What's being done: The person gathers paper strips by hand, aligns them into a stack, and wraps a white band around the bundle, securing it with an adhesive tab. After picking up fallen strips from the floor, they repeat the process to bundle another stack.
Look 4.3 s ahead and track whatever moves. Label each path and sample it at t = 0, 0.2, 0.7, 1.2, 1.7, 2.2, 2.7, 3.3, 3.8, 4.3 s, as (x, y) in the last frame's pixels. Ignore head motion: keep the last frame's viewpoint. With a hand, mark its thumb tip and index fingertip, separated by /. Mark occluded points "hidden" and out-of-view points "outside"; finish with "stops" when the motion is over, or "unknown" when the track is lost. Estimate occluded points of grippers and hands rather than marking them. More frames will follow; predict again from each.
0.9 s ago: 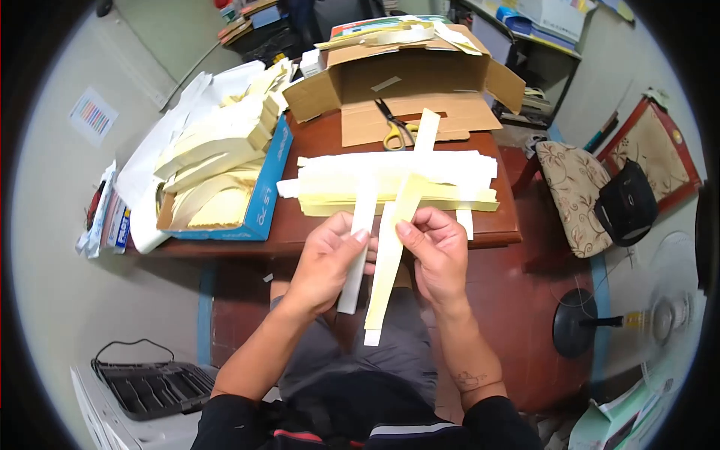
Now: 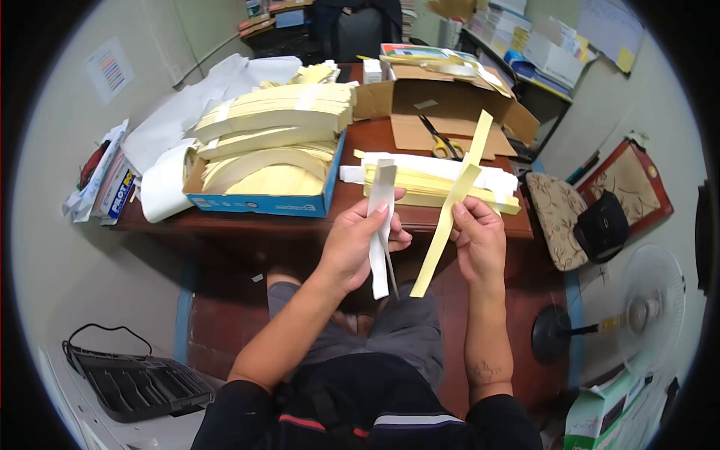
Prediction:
white paper strips: (381, 228) (337, 205) (268, 179) (260, 180) stops
small bunch of yellow and white paper strips: (454, 202) (442, 202) (445, 193) (402, 207) (423, 229) (406, 218) (368, 214) (416, 247) (416, 256) (383, 182)
left hand: (382, 203)/(399, 193) (339, 187)/(358, 169) (275, 177)/(282, 159) (395, 202)/(399, 203) (408, 216)/(413, 218) (389, 184)/(394, 185) (362, 184)/(366, 176) (413, 227)/(422, 218) (413, 229)/(431, 224) (372, 164)/(383, 164)
right hand: (460, 205)/(452, 199) (449, 207)/(443, 202) (448, 194)/(442, 192) (408, 215)/(407, 210) (429, 221)/(428, 219) (417, 228)/(416, 227) (439, 225)/(436, 225) (429, 224)/(431, 225) (428, 243)/(425, 226) (354, 346)/(356, 346)

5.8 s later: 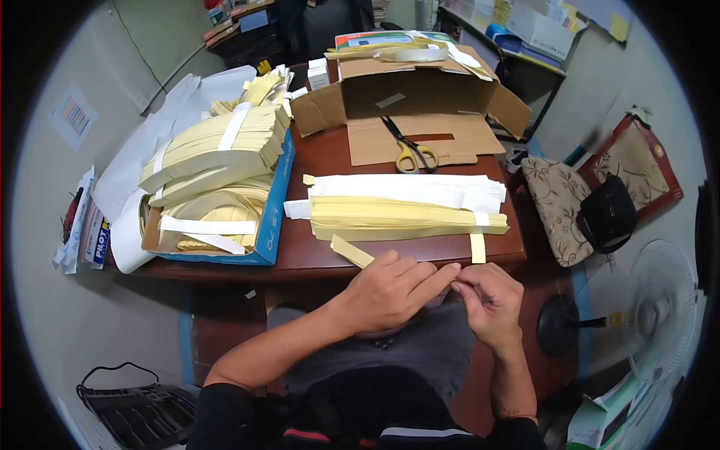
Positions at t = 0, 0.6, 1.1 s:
left hand: (430, 293)/(449, 263) (427, 243)/(436, 215) (426, 240)/(428, 220)
right hand: (457, 281)/(458, 268) (479, 238)/(486, 216) (479, 243)/(478, 224)

